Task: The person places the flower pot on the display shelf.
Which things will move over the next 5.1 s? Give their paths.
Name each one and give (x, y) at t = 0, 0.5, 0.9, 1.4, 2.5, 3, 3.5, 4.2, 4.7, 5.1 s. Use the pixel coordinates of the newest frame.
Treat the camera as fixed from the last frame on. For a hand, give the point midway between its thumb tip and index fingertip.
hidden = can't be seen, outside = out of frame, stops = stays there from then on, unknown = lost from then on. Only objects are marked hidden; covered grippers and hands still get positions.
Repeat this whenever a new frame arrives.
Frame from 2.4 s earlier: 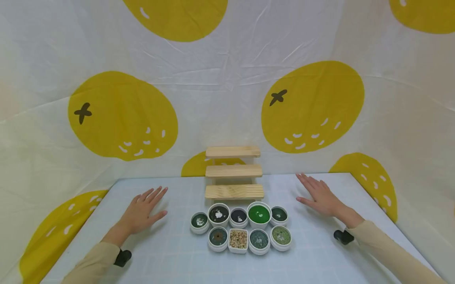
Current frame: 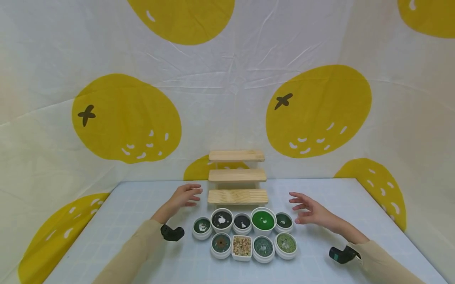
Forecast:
small white pot with dark green top: (284, 222) (284, 222) (284, 222) (284, 222) (284, 221) (284, 221) (285, 218) (285, 208) (279, 201) (272, 196)
left hand: (199, 189) (205, 193) (207, 194) stops
right hand: (293, 208) (290, 215) (287, 218) (286, 219) (283, 224) (283, 224) (284, 221) (284, 210) (279, 203) (271, 199)

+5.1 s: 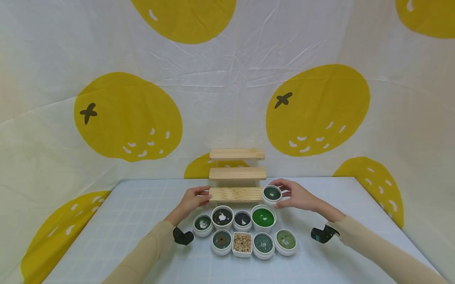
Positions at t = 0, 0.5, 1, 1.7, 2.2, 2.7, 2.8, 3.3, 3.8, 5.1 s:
small white pot with dark green top: (272, 194) (261, 185) (252, 175) (238, 164) (227, 159) (223, 153) (222, 153) (220, 150) (219, 148) (217, 148)
right hand: (271, 197) (261, 186) (252, 176) (237, 166) (227, 160) (222, 154) (221, 154) (219, 151) (218, 149) (218, 147)

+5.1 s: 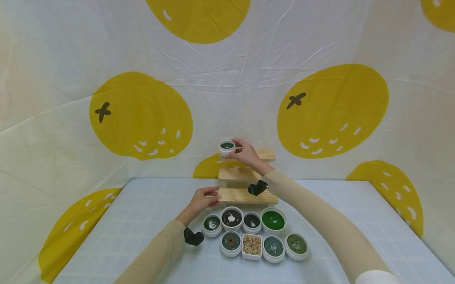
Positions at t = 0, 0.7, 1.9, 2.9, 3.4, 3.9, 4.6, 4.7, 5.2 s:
right hand: (228, 147) (233, 151) (260, 177) (280, 203) (289, 213) (294, 231) (299, 247) stops

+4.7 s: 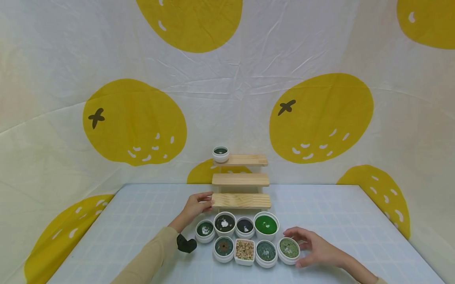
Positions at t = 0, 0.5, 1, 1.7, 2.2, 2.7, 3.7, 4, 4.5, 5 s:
round white pot with light green top: (289, 250) (289, 250) (289, 249) (292, 239) (289, 230) (282, 219) (265, 192) (258, 185) (251, 177) (249, 166)
right hand: (291, 251) (289, 252) (289, 251) (292, 242) (288, 232) (281, 221) (264, 193) (257, 186) (250, 178) (248, 168)

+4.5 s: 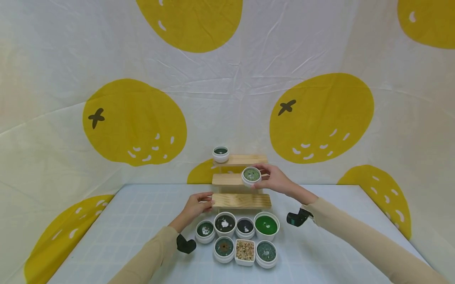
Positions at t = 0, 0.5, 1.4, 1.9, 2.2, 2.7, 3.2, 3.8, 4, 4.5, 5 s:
round white pot with light green top: (251, 177) (249, 167) (244, 158) (242, 155) stops
right hand: (250, 178) (248, 168) (242, 158) (241, 156) (241, 154) (242, 154) (243, 153) (250, 153) (253, 156) (261, 166) (267, 176)

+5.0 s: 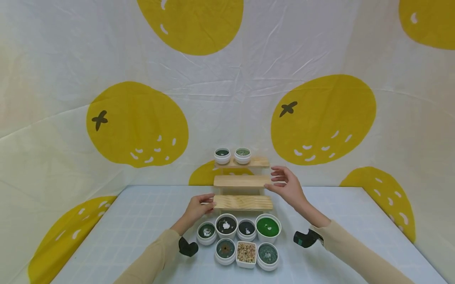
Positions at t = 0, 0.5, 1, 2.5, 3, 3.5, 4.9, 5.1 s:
right hand: (268, 178) (272, 191) (276, 209) (274, 253) (272, 256) (269, 258) (270, 259) (272, 257)

